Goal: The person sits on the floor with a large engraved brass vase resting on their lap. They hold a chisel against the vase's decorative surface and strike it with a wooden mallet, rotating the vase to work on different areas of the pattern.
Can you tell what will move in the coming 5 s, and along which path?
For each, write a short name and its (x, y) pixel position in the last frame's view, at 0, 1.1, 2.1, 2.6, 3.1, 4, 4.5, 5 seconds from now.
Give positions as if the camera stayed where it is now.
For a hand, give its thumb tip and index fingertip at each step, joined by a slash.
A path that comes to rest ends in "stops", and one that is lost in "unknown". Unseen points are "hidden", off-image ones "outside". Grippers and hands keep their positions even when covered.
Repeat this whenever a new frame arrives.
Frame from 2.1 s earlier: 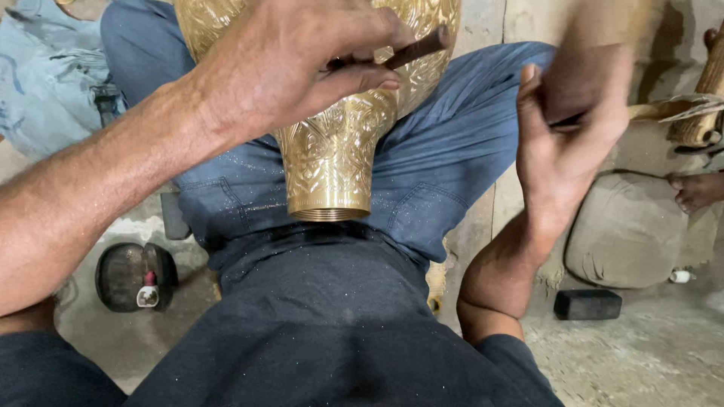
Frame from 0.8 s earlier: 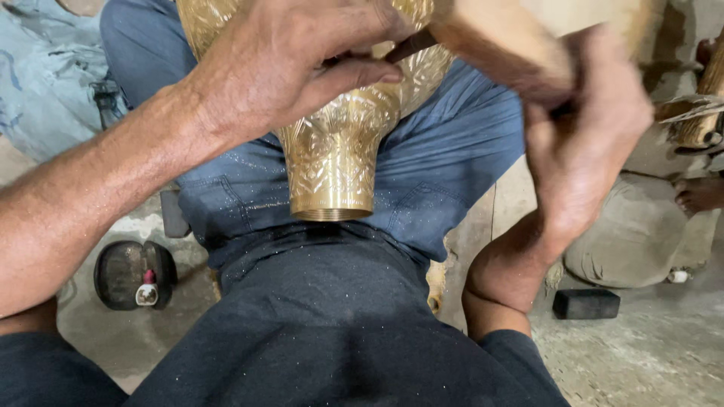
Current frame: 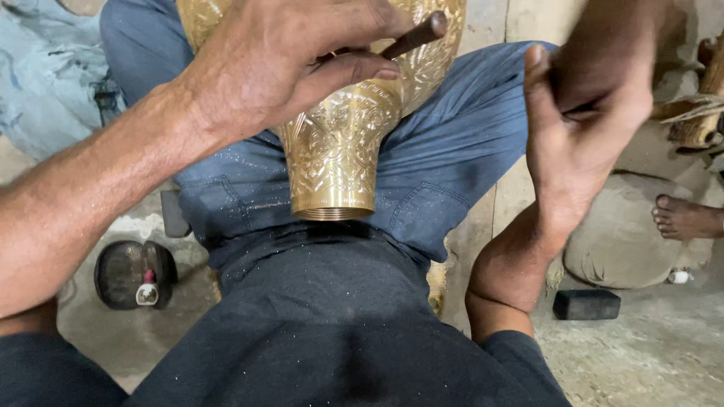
dark metal chisel: (409, 40) (397, 41) (398, 37) (396, 37) (393, 36) (387, 36) stops
wooden block mallet: (605, 47) (490, 41) (577, 38) (586, 40) (602, 33) (588, 34) (608, 38) (601, 35)
left hand: (388, 83)/(394, 37) (380, 83)/(383, 33) (366, 83)/(370, 43) (371, 82)/(372, 38) (373, 80)/(369, 42) (368, 79)/(371, 34) (359, 84)/(362, 47) (352, 79)/(350, 47)
right hand: (540, 76)/(598, 18) (512, 82)/(558, 42) (536, 77)/(567, 31) (537, 66)/(594, 16) (522, 73)/(561, 24) (527, 76)/outside (532, 43)/outside (525, 81)/(558, 37)

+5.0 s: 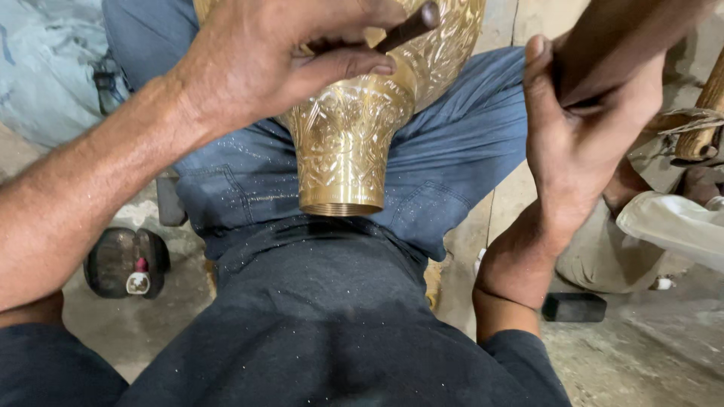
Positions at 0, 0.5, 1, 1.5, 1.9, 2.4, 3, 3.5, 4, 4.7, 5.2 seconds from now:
dark metal chisel: (403, 32) (399, 33) (395, 33) (386, 31) (388, 28) (382, 29) (376, 26) (369, 27) (364, 24) (357, 23) (351, 24)
wooden block mallet: (622, 43) (620, 38) (596, 39) (595, 38) (589, 39) (593, 38) (504, 29) (547, 27) (587, 30) (582, 26) (566, 18)
left hand: (368, 74)/(368, 41) (373, 75)/(382, 31) (368, 75)/(378, 31) (360, 74)/(367, 28) (362, 68)/(370, 26) (356, 72)/(361, 25) (349, 69)/(349, 31) (346, 74)/(350, 27) (342, 68)/(343, 30) (332, 68)/(338, 26) (333, 67)/(328, 27)
right hand: (541, 85)/(580, 42) (532, 74)/(589, 13) (528, 73)/(581, 24) (534, 78)/(588, 22) (543, 75)/(609, 18) (516, 68)/(566, 20) (530, 76)/(569, 27) (542, 65)/(581, 14) (542, 74)/outside (531, 71)/outside (526, 60)/(569, 6)

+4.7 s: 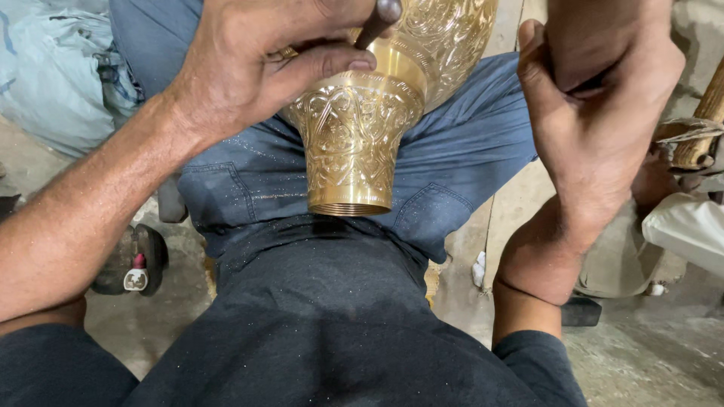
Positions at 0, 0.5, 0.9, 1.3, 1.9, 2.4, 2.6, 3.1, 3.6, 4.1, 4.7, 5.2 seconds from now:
dark metal chisel: (374, 26) (367, 27) (363, 26) (356, 19) (355, 15) (352, 11) (347, 14) (339, 24) (334, 31) (329, 23) (323, 25) (318, 22)
wooden block mallet: (594, 36) (579, 28) (572, 17) (482, 11) outside outside outside outside outside outside outside outside
left hand: (347, 69)/(355, 28) (348, 69)/(345, 29) (343, 68)/(347, 25) (343, 62)/(342, 23) (345, 63)/(337, 18) (339, 61)/(332, 16) (339, 61)/(328, 12) (336, 61)/(326, 17) (335, 65)/(325, 23) (326, 62)/(321, 23) (327, 64)/(311, 23) (320, 62)/(310, 15)
right hand: (541, 79)/outside (538, 68)/(583, 17) (552, 64)/(582, 3) (559, 60)/(579, 10) (566, 57)/outside (571, 34)/outside (540, 28)/outside (564, 38)/outside (565, 39)/outside (546, 38)/outside (550, 33)/outside (543, 32)/outside

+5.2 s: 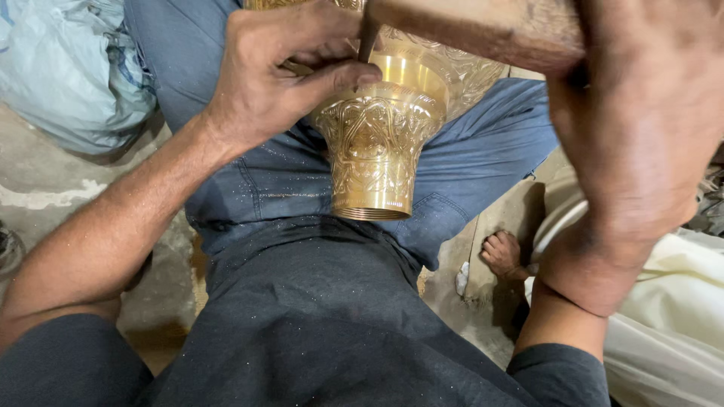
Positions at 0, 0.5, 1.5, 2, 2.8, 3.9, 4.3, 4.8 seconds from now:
large engraved brass vase: (382, 86) (382, 86) (382, 86) (382, 86) (382, 86) (416, 69) (419, 75) (429, 124)
dark metal chisel: (368, 38) (364, 49) (351, 42) (344, 51) (345, 39) (384, 93) (398, 113) (504, 77)
wooden block mallet: (481, 27) (590, 36) (563, 38) (559, 45) (459, 29) hidden hidden (436, 199)
left hand: (362, 75)/(362, 31) (359, 84)/(366, 52) (354, 79)/(352, 42) (348, 84)/(352, 58) (349, 76)/(346, 46) (363, 221)/(366, 195) (406, 115)/(406, 93) (477, 106)/(503, 71)
right hand: (571, 75)/(597, 4) (564, 90)/(597, 6) (582, 87)/(576, 25) (560, 85)/(563, 22) (554, 75)/(572, 10) (409, 168)/(368, 159) (420, 191)/(396, 166) (435, 224)/(453, 207)

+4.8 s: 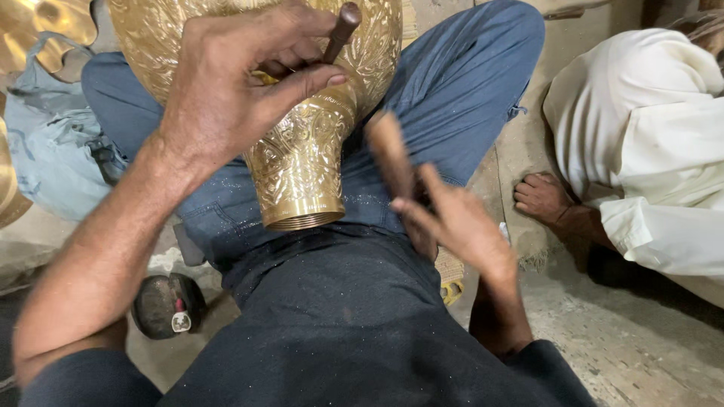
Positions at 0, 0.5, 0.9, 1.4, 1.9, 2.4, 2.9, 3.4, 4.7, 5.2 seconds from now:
large engraved brass vase: (296, 111) (296, 111) (296, 111) (296, 111) (296, 111) (296, 111) (296, 111) (296, 111) (261, 59) (297, 133)
dark metal chisel: (339, 37) (358, 59) (356, 51) (357, 50) (368, 56) (370, 56) (369, 46) hidden (380, 278) (234, 257)
wooden block mallet: (398, 175) (496, 52) (460, 49) (501, 47) (526, 53) (439, 59) (439, 54) hidden (391, 282) (391, 282)
left hand: (331, 79)/(331, 32) (342, 93)/(345, 53) (345, 91)/(338, 50) (346, 88)/(340, 51) (355, 95)/(350, 57) (352, 94)/(355, 55) (358, 86)/(356, 46) (205, 227)/(177, 218) (365, 284)/(374, 246) (295, 242)/(294, 220)
right hand: (402, 203)/(424, 176) (472, 97)/(515, 44) (468, 68)/(505, 40) (470, 72)/(505, 52) (475, 64)/(504, 56) (467, 95)/(498, 67) (462, 108)/(487, 87) (388, 202)/(408, 144) (367, 173)/(334, 180) (377, 218)/(372, 188)

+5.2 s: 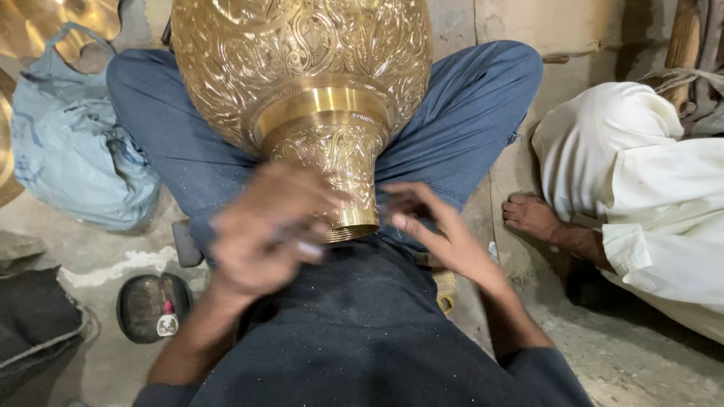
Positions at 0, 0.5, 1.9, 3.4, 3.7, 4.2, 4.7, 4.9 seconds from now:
dark metal chisel: (283, 237) (175, 56) (416, 87) (403, 80) (404, 77) (403, 77) stops
wooden block mallet: (430, 260) (431, 261) (564, 71) (467, 71) (510, 77) (529, 75) (523, 65) (521, 72)
left hand: (339, 229)/(340, 208) (206, 82)/(197, 71) (391, 116)/(401, 85) (380, 114)/(390, 82) (383, 114)/(390, 81) (380, 112)/(386, 79) (374, 110)/(381, 82) (374, 112)/(382, 74)
right hand: (395, 220)/(387, 194) (442, 276)/(450, 258) (492, 94)/(522, 87) (474, 108)/(501, 95) (482, 101)/(512, 75) (497, 104)/(519, 85) (477, 94)/(509, 72) (493, 96)/(527, 66)

